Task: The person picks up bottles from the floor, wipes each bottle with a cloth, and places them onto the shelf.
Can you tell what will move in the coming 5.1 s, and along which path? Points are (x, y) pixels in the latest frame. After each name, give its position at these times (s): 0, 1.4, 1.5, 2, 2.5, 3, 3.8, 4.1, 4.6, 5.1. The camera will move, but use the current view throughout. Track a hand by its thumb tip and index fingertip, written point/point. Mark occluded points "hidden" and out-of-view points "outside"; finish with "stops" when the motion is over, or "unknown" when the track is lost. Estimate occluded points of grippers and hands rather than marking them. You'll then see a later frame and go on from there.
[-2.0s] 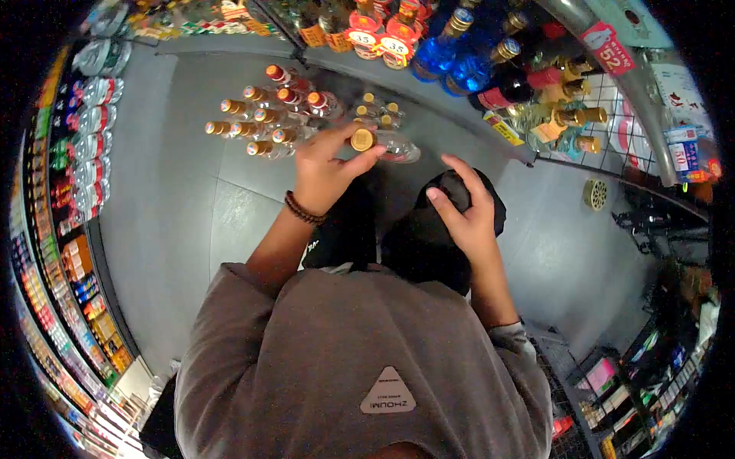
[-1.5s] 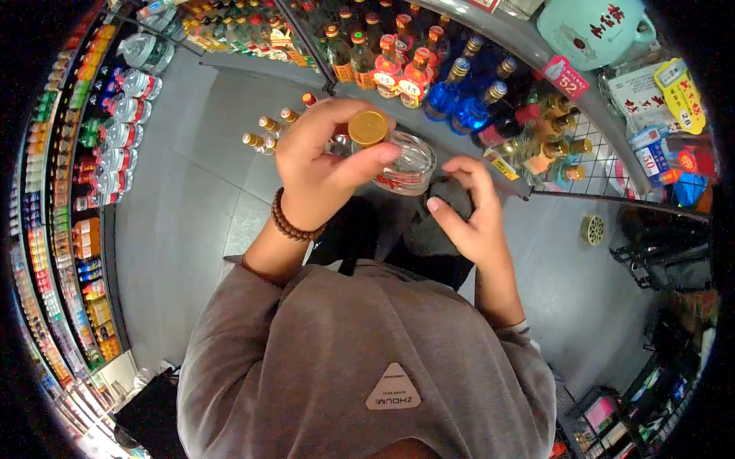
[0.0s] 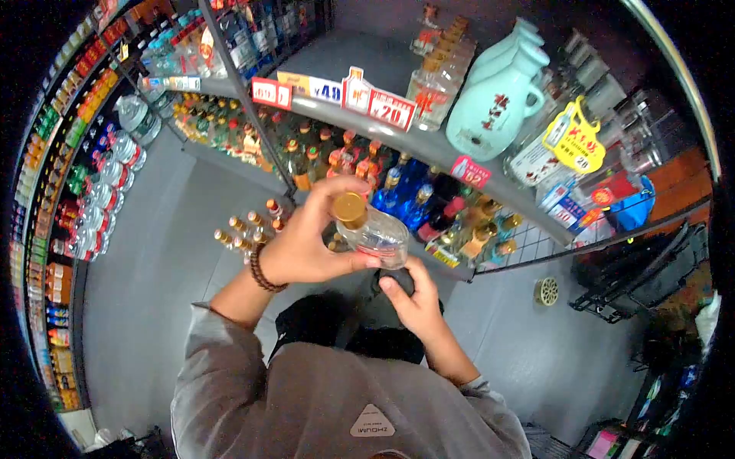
dark gray cloth: (395, 282) (373, 291) (373, 291) (372, 289) (375, 293) (384, 303) (363, 301) (367, 318) (380, 323) (369, 299)
small clear gold-capped bottle: (371, 232) (421, 36) (421, 36) (423, 38) (424, 37) stops
small clear gold-capped bottle: (330, 256) (330, 256) (330, 256) (330, 256) (330, 256) (330, 256) (330, 256) (330, 256) (328, 263) (301, 252)
left hand: (374, 262)/(363, 186) (419, 49)/(415, 22) (417, 48)/(412, 18) (420, 48)/(417, 22) (421, 44)/(416, 18) (410, 39)/(406, 11) (318, 286)/(319, 278) (337, 274)/(319, 258) (339, 268)/(321, 259) (327, 261)/(296, 231)
right hand: (382, 281)/(389, 258) (367, 274)/(398, 264) (369, 274)/(399, 262) (365, 273)/(398, 264) (365, 279)/(397, 269) (376, 289)/(406, 279) (356, 299)/(358, 284) (360, 319)/(362, 303) (381, 321)/(384, 307) (363, 291)/(366, 274)

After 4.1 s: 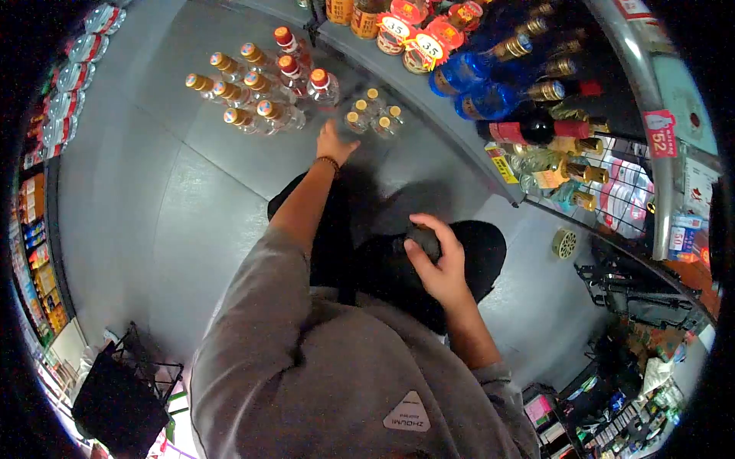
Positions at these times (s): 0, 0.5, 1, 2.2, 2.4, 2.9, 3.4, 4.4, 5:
dark gray cloth: (418, 246) (428, 251) (455, 239) (545, 219) (575, 220) (595, 262) (589, 269) (572, 254) (560, 275)
small clear gold-capped bottle: (356, 122) (352, 128) (385, 138) hidden hidden hidden hidden hidden hidden
left hand: (358, 145)/(336, 118) (363, 137)/(340, 121) (410, 154)/(363, 64) unknown
right hand: (407, 244)/(415, 219) (429, 247)/(439, 226) (448, 222)/(462, 192) (536, 203)/(550, 179) (573, 196)/(587, 170) (599, 238)/(611, 208) (589, 240)/(607, 214) (570, 224)/(587, 198) (560, 251)/(577, 226)

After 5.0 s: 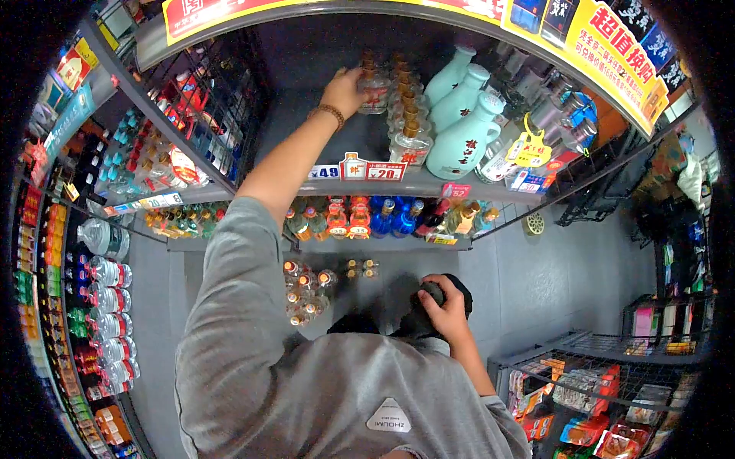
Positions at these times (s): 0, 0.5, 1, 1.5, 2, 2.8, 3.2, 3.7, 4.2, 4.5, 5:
dark gray cloth: (430, 297) (428, 296) (434, 295) (424, 308) (434, 313) (431, 298) (433, 296) (431, 305) (423, 302) (420, 301) (428, 298)
small clear gold-capped bottle: (353, 274) (353, 274) (353, 274) (353, 274) (354, 273) (371, 293) (385, 307) (385, 317) (398, 306) (403, 310) (404, 321)
left hand: (371, 93)/(362, 72) (373, 95)/(359, 72) (330, 150)/(329, 148) (362, 303)/(357, 297) (362, 279)/(344, 268) (381, 299)/(362, 290) (395, 308)/(378, 298) (402, 321)/(379, 308) (406, 309)/(396, 298) (407, 311)/(398, 303) (419, 323)/(399, 314)
right hand: (422, 294)/(426, 282) (422, 293)/(425, 281) (430, 292)/(431, 278) (424, 285)/(419, 280) (439, 290)/(431, 289) (438, 271)/(428, 266) (448, 273)/(430, 260) (445, 284)/(431, 267) (416, 300)/(420, 278) (413, 297)/(415, 282) (424, 289)/(423, 273)

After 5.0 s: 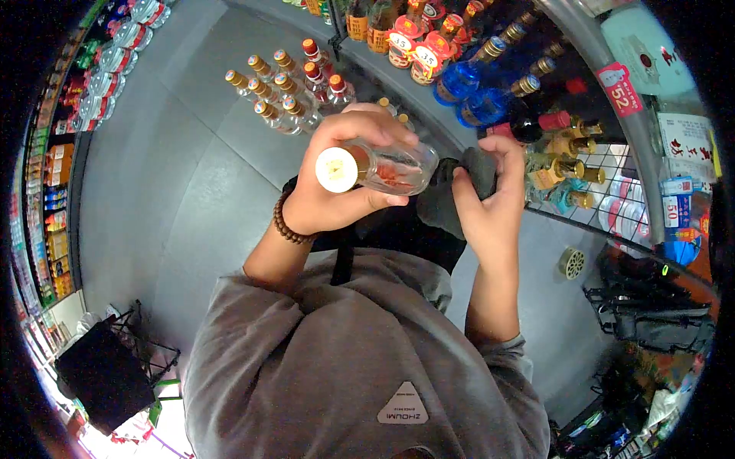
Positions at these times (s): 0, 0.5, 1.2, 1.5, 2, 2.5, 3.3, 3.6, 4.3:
dark gray cloth: (456, 190) (474, 203) (475, 199) (454, 183) (440, 169) (446, 178) (454, 187) (457, 192) (452, 206)
small clear gold-capped bottle: (385, 168) (379, 109) hidden hidden hidden outside outside hidden hidden
left hand: (409, 207)/(389, 139) (404, 153)/(384, 66) unknown
right hand: (462, 170)/(486, 143) (480, 184)/(498, 157) (465, 194)/(491, 170) (449, 177)/(476, 153) (439, 164)/(466, 141) (442, 172)/(467, 154) (450, 181)/(473, 165) (454, 185)/(476, 168) (484, 185)/(472, 171)

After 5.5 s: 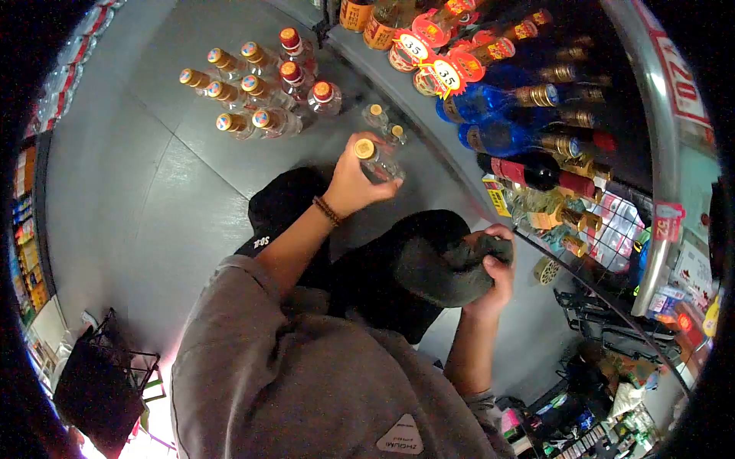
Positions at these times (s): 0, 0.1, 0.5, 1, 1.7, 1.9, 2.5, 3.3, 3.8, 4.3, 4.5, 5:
dark gray cloth: (450, 270) (458, 276) (489, 308) (502, 325) (548, 328) (566, 348) (588, 374) (555, 374) (555, 365) (466, 304) (429, 285) (411, 297)
small clear gold-capped bottle: (378, 162) (383, 175) (425, 241) hidden hidden hidden hidden hidden hidden hidden hidden hidden
left hand: (396, 180)/(377, 144) (405, 198)/(383, 145) (428, 253)/(427, 190) unknown
right hand: (490, 262)/(489, 229) (497, 269)/(502, 232) (520, 305)/(545, 272) (513, 314)/(535, 293) (534, 333)/(567, 299) (552, 352)/(590, 312) (576, 382)/(611, 351) (548, 374)/(585, 341) (543, 366)/(580, 340) (520, 295)/(510, 267) (477, 266)/(463, 242) (454, 287)/(441, 258)

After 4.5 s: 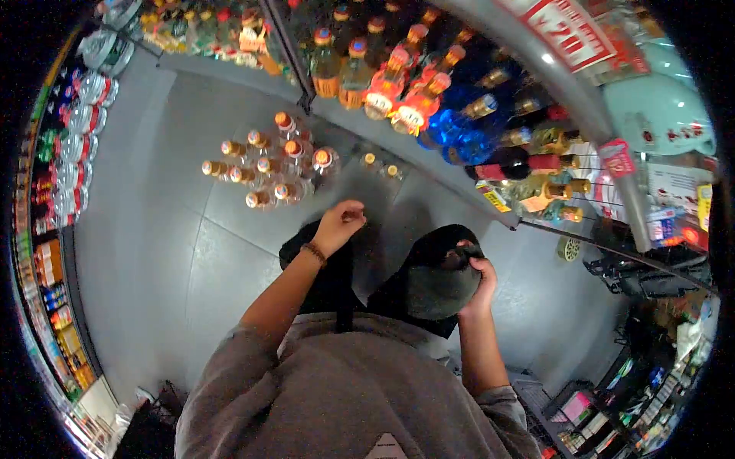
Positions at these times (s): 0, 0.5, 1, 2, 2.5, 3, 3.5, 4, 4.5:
dark gray cloth: (444, 285) (435, 299) (437, 296) (489, 324) (511, 332) (495, 339) (505, 312) (514, 337) (503, 357)
small clear gold-capped bottle: (371, 162) (371, 162) (370, 170) (463, 381) (471, 392) (473, 375) (468, 422) (475, 434) (470, 406)
left hand: (362, 220)/(361, 207) (370, 175)/(359, 148) (372, 178)/(363, 162) (453, 307)/(434, 259) (457, 326)/(449, 275) (455, 336)/(454, 298) (437, 383)/(458, 336) (453, 358)/(461, 352) (445, 363)/(455, 337)
right hand: (477, 258)/(462, 244) (467, 281)/(452, 262) (469, 283)/(455, 266) (521, 320)/(534, 282) (524, 325)/(541, 310) (487, 335)/(490, 329) (521, 294)/(523, 277) (538, 347)/(547, 290) (501, 367)/(503, 344)

